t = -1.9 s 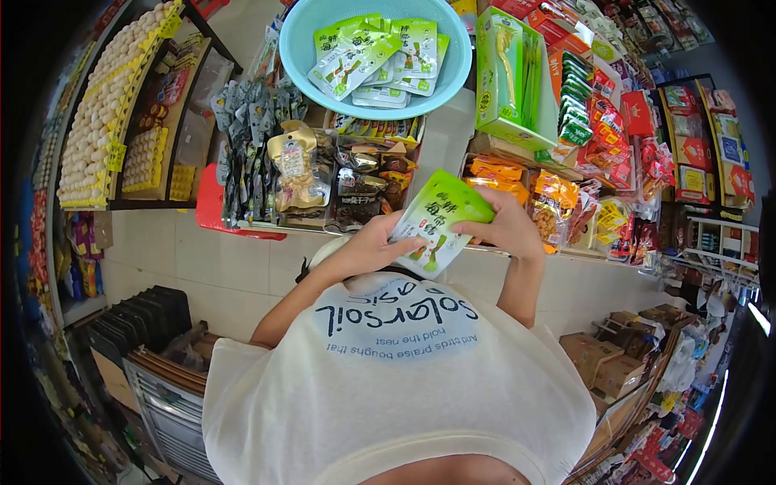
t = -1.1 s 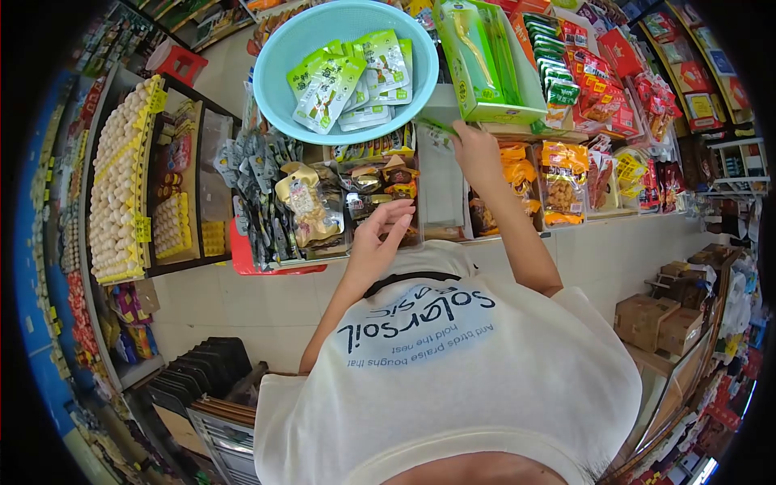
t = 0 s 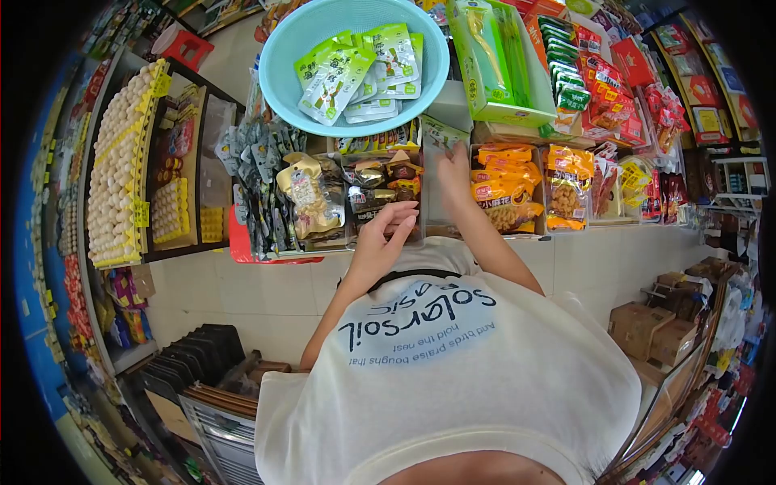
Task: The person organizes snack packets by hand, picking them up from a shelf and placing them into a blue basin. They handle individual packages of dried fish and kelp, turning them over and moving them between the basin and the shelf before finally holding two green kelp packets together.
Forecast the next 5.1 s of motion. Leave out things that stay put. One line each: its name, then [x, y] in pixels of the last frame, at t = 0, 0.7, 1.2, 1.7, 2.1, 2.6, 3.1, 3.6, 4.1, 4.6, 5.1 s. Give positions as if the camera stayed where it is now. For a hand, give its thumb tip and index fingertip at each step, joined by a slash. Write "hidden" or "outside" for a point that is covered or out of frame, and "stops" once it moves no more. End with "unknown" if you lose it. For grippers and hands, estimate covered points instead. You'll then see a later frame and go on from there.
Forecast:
green and white kelp packet: [336, 84] [336, 84] [336, 84] [336, 84] [336, 84] [329, 66] [305, 62] [329, 105] [341, 138] [351, 149] [342, 161]
left hand: [412, 220]/[413, 204] [409, 219]/[410, 204] [414, 217]/[416, 203] [418, 220]/[420, 206] [346, 111]/[333, 96] [341, 105]/[328, 69] [313, 80]/[299, 64] [344, 127]/[337, 112] [344, 151]/[344, 145] [352, 162]/[353, 153] [300, 166]/[358, 132]
right hand: [436, 151]/[452, 136] [428, 144]/[446, 129] [474, 197]/[476, 177] [495, 173]/[516, 151] [449, 173]/[458, 149] [464, 189]/[466, 170] [446, 178]/[444, 160] [431, 133]/[440, 109] [438, 189]/[440, 170] [431, 174]/[426, 155] [472, 171]/[474, 160]

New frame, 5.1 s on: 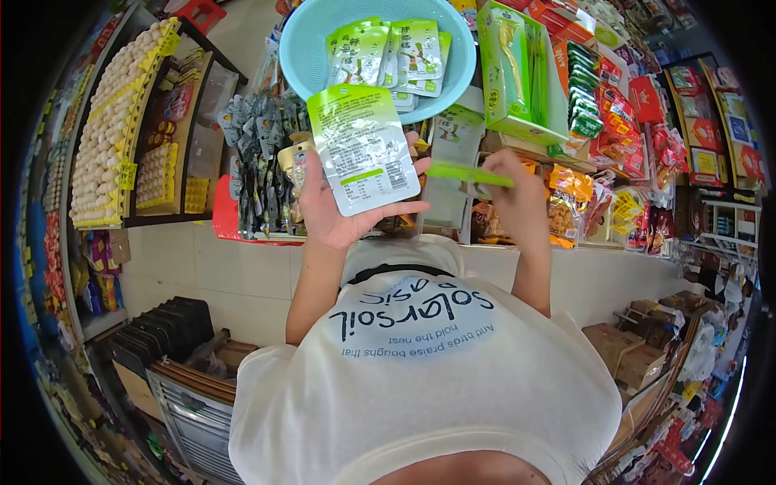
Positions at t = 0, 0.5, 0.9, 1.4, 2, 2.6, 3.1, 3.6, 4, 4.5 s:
green and white kelp packet: [364, 149] [445, 168] [405, 171] [335, 176] [359, 185] [374, 187] [372, 187] [496, 139] [457, 132] [455, 133]
green and white kelp packet: [468, 176] [464, 177] [487, 149] [457, 141] [454, 139] [456, 140] [454, 129] [454, 129] hidden hidden
left hand: [320, 147]/[381, 122] [440, 203]/[408, 148] [399, 184]/[393, 173] [333, 189]/[329, 179] [357, 196]/[354, 184] [370, 198]/[367, 187] [368, 203]/[366, 187] [387, 201]/[387, 181] [381, 208]/[384, 194] [375, 210]/[378, 196]
right hand: [485, 180]/[489, 169] [458, 177]/[456, 159] [503, 151]/[498, 143] [474, 138]/[475, 132] [467, 139]/[458, 121] [445, 174]/[444, 168] [439, 166]/[445, 152] [499, 148]/[506, 139] [464, 131]/[469, 122] [467, 140]/[461, 126]

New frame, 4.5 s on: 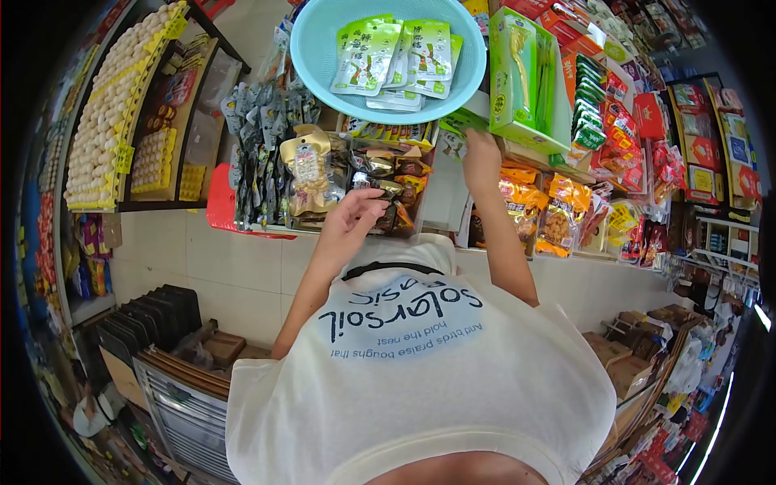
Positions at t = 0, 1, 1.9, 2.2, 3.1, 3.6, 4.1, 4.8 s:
green and white kelp packet: [365, 58] [365, 58] [354, 54] [372, 38] [425, 191] [486, 144] [462, 135] [455, 162]
green and white kelp packet: hidden hidden hidden hidden [374, 171] [362, 173] [369, 181] [377, 187]
left hand: [378, 208]/[381, 194] [373, 207]/[374, 194] [366, 210]/[371, 196] [368, 202]/[374, 188] [397, 199]/[391, 177] [358, 187]/[358, 174] [365, 196]/[361, 180] [373, 201]/[371, 184]
right hand: [471, 144]/[466, 129] [444, 99]/[449, 98] [353, 64]/[379, 43] [381, 46]/[389, 38] [436, 176]/[444, 158] [501, 146]/[509, 141] [474, 144]/[475, 135] [469, 145]/[472, 135]

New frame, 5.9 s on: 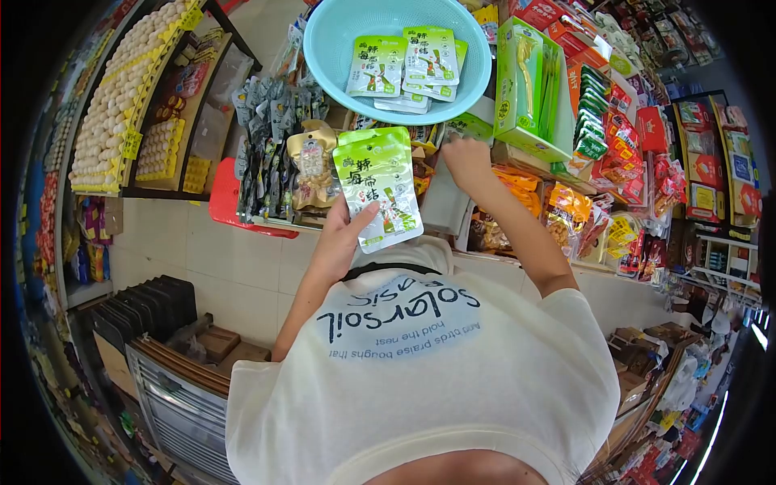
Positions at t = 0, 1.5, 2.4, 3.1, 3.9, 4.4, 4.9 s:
green and white kelp packet: [380, 190] [410, 195] [416, 186] [454, 173] [412, 194] [493, 153] [471, 142]
green and white kelp packet: hidden [364, 184] [361, 178] [349, 181] [360, 187] [368, 187] [377, 193]
left hand: [375, 205]/[372, 189] [392, 208]/[387, 190] [377, 198]/[378, 186] [369, 196]/[373, 185] [396, 221]/[384, 192] [373, 202]/[369, 190] [380, 206]/[375, 196]
right hand: [454, 159]/[455, 162] [416, 179]/[421, 161] [437, 168]/[438, 157] [482, 147]/[477, 143] [445, 153]/[459, 144] [507, 155]/[511, 148] [482, 147]/[489, 149]

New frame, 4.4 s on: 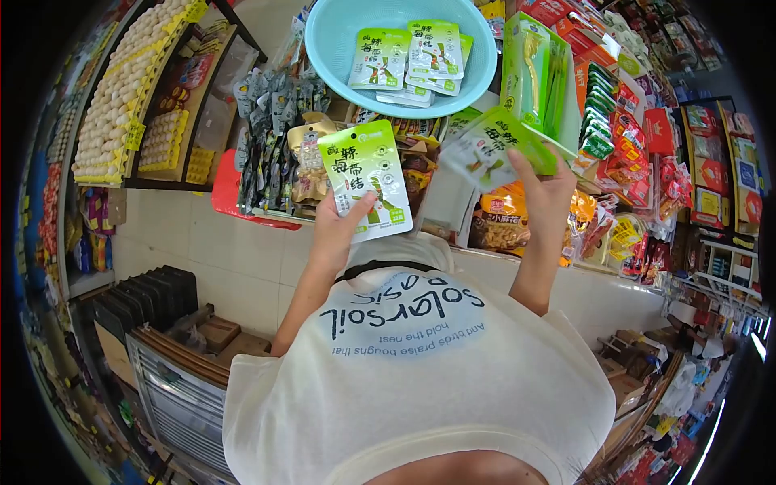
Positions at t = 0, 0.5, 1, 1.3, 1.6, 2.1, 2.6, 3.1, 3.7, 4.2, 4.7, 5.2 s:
green and white kelp packet: [495, 149] [474, 137] [461, 151] [458, 145] [468, 142] [467, 134] hidden hidden hidden hidden hidden hidden
green and white kelp packet: [366, 181] [375, 186] [378, 186] [375, 185] [378, 188] [392, 190] [482, 142] [460, 146] [467, 141] stops
left hand: [371, 196]/[368, 183] [379, 200]/[374, 190] [380, 202]/[374, 189] [379, 200]/[374, 189] [381, 201]/[377, 191] [388, 202]/[389, 190] [385, 198]/[391, 182] [386, 201]/[392, 184] [384, 203]/[391, 187] [378, 152]/[379, 130] [398, 48]/[364, 29] [400, 57]/[376, 49]
right hand: [510, 151]/[514, 144] [484, 143]/[492, 144] [474, 151]/[474, 143] [466, 150]/[465, 143] [449, 170]/[450, 161] [434, 165]/[439, 151] [497, 149]/[503, 142] [473, 140]/[477, 131] [449, 166]/[450, 160] [446, 171]/[454, 167] [483, 197]/[491, 178] [511, 216]/[515, 206]

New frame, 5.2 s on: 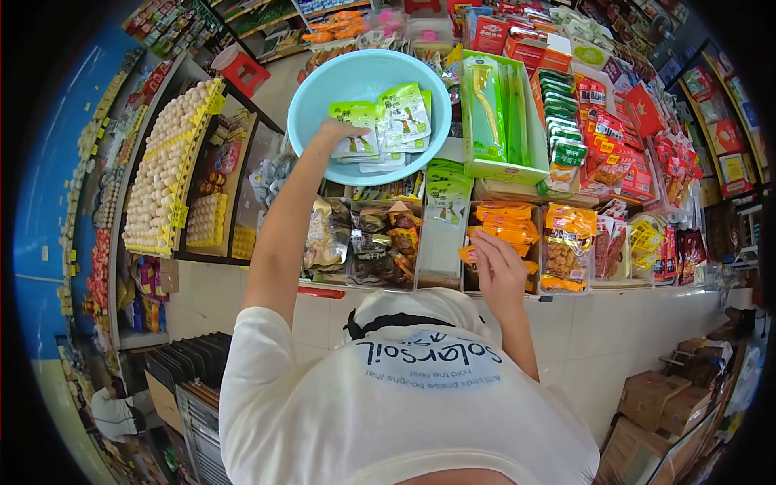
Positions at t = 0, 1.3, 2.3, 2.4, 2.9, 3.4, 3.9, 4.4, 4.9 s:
green and white kelp packet: [354, 129] [466, 228] [440, 192] [441, 202] [441, 207] [436, 198] [436, 198] hidden hidden
green and white kelp packet: hidden [387, 236] [358, 261] [361, 258] [365, 258] [377, 254] [415, 255] [442, 195] [442, 214]
left hand: [370, 131]/[354, 127] [373, 240]/[380, 235] [345, 264]/[355, 259] [348, 260]/[357, 256] [354, 262]/[362, 256] [366, 259]/[373, 253] [400, 261]/[407, 254] [392, 258]/[399, 250] unknown
right hand: [480, 251]/[479, 240] [499, 220]/[493, 220] [449, 197]/[455, 191] [453, 206]/[459, 199] [457, 206]/[452, 201] [437, 209]/[440, 193] [428, 235]/[430, 230] [459, 196]/[466, 191] [453, 210]/[456, 204]

